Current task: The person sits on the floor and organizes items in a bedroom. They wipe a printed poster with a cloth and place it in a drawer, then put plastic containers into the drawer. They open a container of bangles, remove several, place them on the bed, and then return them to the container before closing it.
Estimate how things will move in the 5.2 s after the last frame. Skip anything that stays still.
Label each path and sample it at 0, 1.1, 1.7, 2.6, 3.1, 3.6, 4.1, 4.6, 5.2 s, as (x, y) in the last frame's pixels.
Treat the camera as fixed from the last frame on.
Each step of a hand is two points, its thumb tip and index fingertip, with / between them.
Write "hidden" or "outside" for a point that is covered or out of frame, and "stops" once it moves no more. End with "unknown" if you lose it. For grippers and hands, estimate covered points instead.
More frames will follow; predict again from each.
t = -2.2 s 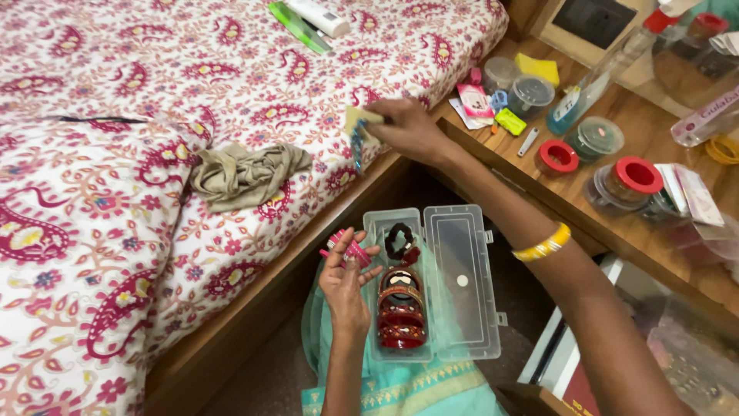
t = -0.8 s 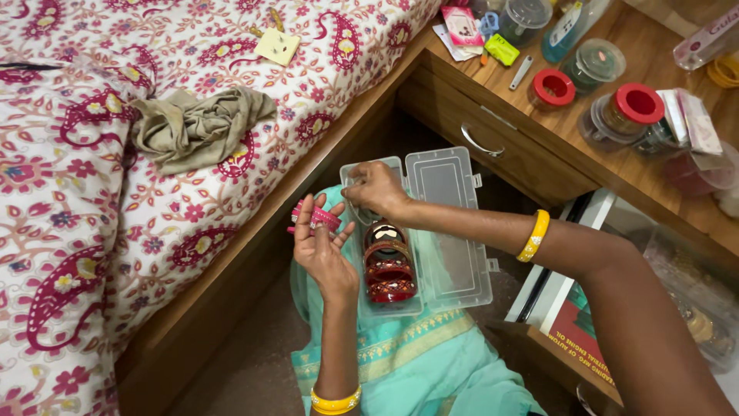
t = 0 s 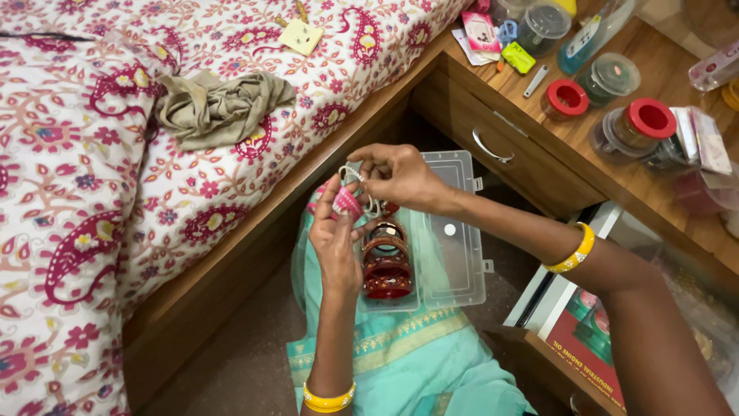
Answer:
black and maroon scrunchie: hidden (376, 180) (322, 15) (332, 27) stops
stack of pink and white bangles: (339, 203) (325, 207) (324, 216) (325, 213) (347, 209) (374, 195) (354, 200) (332, 213) (331, 212)
wide gold bangle: (386, 227) (386, 227) (386, 227) (386, 227) (377, 174) (384, 174) (365, 181) (344, 197) (344, 199)
left hand: (349, 207)/(336, 176) (327, 207)/(319, 186) (323, 215)/(318, 193) (330, 213)/(324, 190) (334, 207)/(332, 177) (359, 190)/(358, 157) (341, 199)/(334, 159) (323, 208)/(318, 176) (335, 207)/(327, 180)
right hand: (365, 184)/(351, 158) (389, 190)/(374, 177) (327, 37)/(325, 11) (380, 220)/(379, 218) (391, 182)/(384, 179) (397, 184)/(388, 178) (393, 199)/(394, 195) (382, 231)/(387, 229) (402, 257)/(390, 250)

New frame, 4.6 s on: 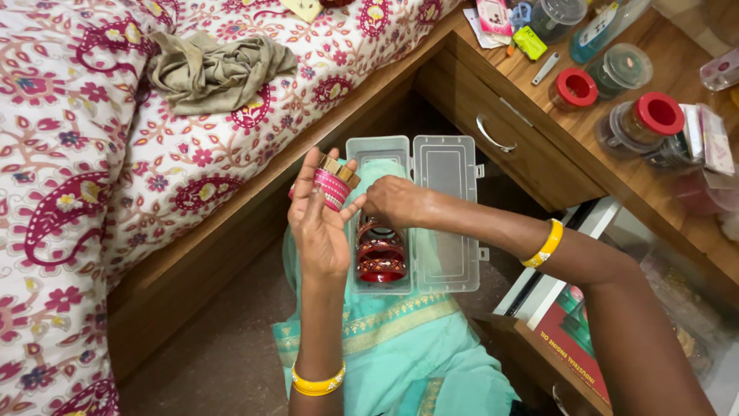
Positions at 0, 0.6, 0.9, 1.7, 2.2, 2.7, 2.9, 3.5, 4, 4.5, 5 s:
stack of pink and white bangles: (327, 190) (325, 189) (345, 186) (374, 195) (377, 198) (314, 197) (329, 203) (345, 200) (369, 193) (388, 211) (390, 217)
wide gold bangle: (339, 171) (340, 173) (365, 174) (382, 173) (380, 177) (323, 174) (339, 181) (360, 183) (390, 214) (397, 239) (394, 243)
black ring hair tie with charm: hidden (369, 223) (375, 224) (385, 231) (373, 228) (364, 226) (369, 214) (385, 168) (407, 166) stops
left hand: (317, 184)/(313, 151) (329, 185)/(323, 156) (340, 185)/(345, 153) (365, 190)/(370, 159) (352, 188)/(364, 159) (285, 203)/(291, 157) (300, 205)/(307, 161) (332, 196)/(332, 156) (388, 224)/(407, 189) (383, 242)/(412, 173) (386, 239)/(416, 180)
right hand: (377, 214)/(382, 213) (396, 241)/(384, 233) (392, 255)/(382, 245) (393, 194)/(388, 165) (391, 182)/(382, 167) (380, 230)/(378, 224) (366, 227)/(359, 223) (399, 176)/(402, 163) (417, 169)/(421, 150) stops

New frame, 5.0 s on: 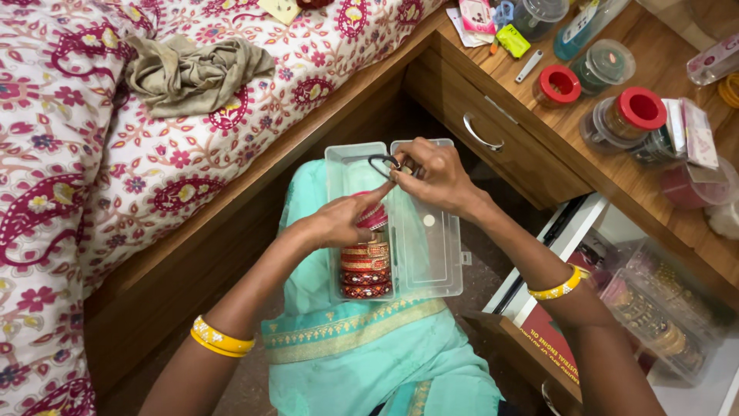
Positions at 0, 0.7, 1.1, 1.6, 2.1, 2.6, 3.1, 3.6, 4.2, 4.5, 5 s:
black ring hair tie with charm: (386, 166) (389, 167) (389, 168) (385, 170) (385, 173) (398, 172) (377, 149) (279, 44) (265, 43) stops
left hand: (369, 238)/(396, 178) (368, 233)/(379, 210) (365, 225)/(376, 207) (362, 218)/(373, 211) (369, 220)/(368, 220) (369, 221)/(376, 211) (365, 219)/(377, 212) (356, 226)/(371, 214) (339, 220)/(354, 198) (328, 219)/(326, 194) (339, 244)/(329, 208)
right hand: (397, 173)/(396, 153) (397, 170)/(399, 155) (399, 170)/(399, 153) (394, 174)/(397, 160) (392, 176)/(393, 160) (407, 176)/(408, 161) (385, 154)/(387, 135) (286, 34)/(282, 23) (273, 35)/(271, 31) (265, 41)/(268, 24) (386, 160)/(393, 158)

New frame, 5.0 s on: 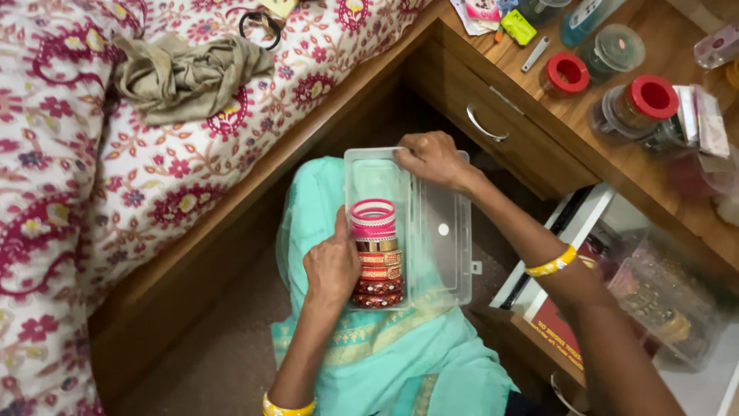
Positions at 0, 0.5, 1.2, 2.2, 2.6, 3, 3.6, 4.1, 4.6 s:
stack of pink and white bangles: (373, 220) (373, 220) (387, 228) (384, 222) stops
clear plastic hinged bangle box: (409, 229) (409, 256) (419, 256) stops
left hand: (349, 242)/(338, 206) (356, 256)/(346, 223) (380, 266)/(374, 238) (377, 263)/(369, 230) (387, 260)/(380, 234) (396, 265)/(372, 253) (393, 266)/(370, 253) (380, 260)/(374, 240) (380, 261)/(376, 250)
right hand: (397, 157)/(403, 153) (405, 194)/(406, 177) (403, 234)/(390, 228) (390, 227)/(387, 223) (390, 225)/(389, 217) (390, 227)/(394, 217) (384, 230)/(383, 219) (404, 237)/(396, 231) (383, 239)/(383, 234)

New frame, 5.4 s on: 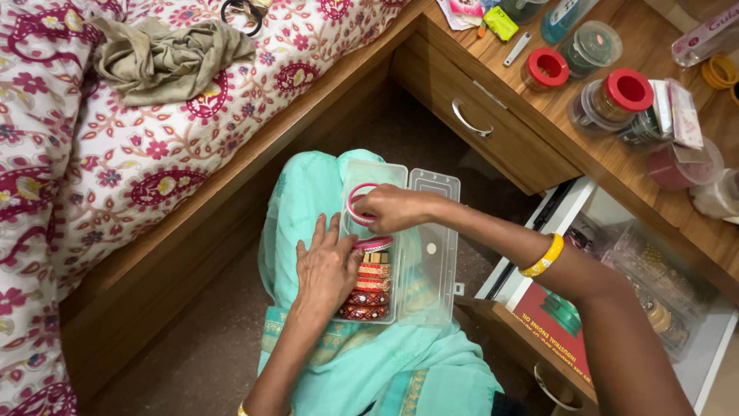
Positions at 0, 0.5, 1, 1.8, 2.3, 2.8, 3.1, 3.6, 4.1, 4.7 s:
stack of pink and white bangles: (367, 216) (366, 225) (365, 223) (321, 206) (322, 212) (344, 190) (377, 178) (390, 192) (387, 201) (376, 202)
left hand: (358, 253)/(353, 241) (351, 250)/(352, 232) (345, 247)/(347, 221) (318, 207)/(306, 165) (332, 210)/(305, 157) (345, 191)/(327, 135) (380, 171)/(365, 118) (392, 195)/(396, 145) (391, 203)/(394, 159) (372, 222)/(394, 173)
right hand: (376, 227)/(376, 218) (379, 242)/(372, 237) (372, 235)/(359, 227) (372, 187)/(362, 177) (358, 216)/(348, 216) (397, 200)/(391, 196) (424, 229)/(425, 225) (417, 194)/(412, 185) (412, 208)/(407, 196) (392, 215)/(389, 206)

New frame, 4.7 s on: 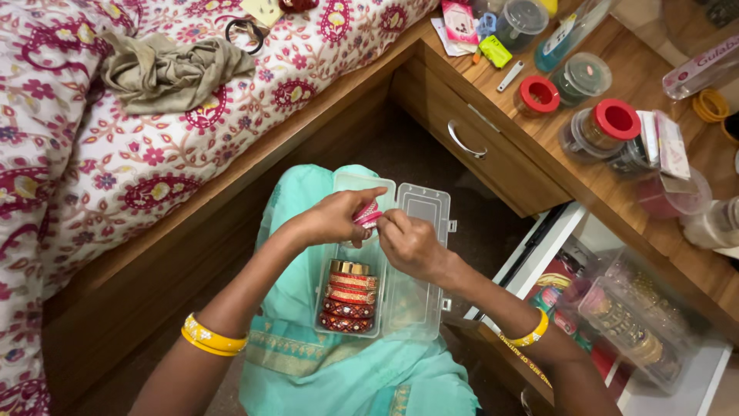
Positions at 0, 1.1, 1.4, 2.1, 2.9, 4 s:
stack of pink and white bangles: (368, 215) (366, 243) stops
small red bangle holder: (537, 97) (537, 97) (537, 97) (538, 95) (351, 213) (353, 222)
left hand: (364, 235)/(388, 188) (361, 257)/(356, 248) (358, 248)/(353, 245) (348, 250)/(355, 248) (354, 249)/(369, 244) (353, 246)/(362, 228)
right hand: (383, 228)/(381, 220) (380, 229)/(373, 224) (381, 233)/(376, 231) (521, 110)/(530, 105) (356, 217)/(345, 209) (355, 222)/(351, 219)

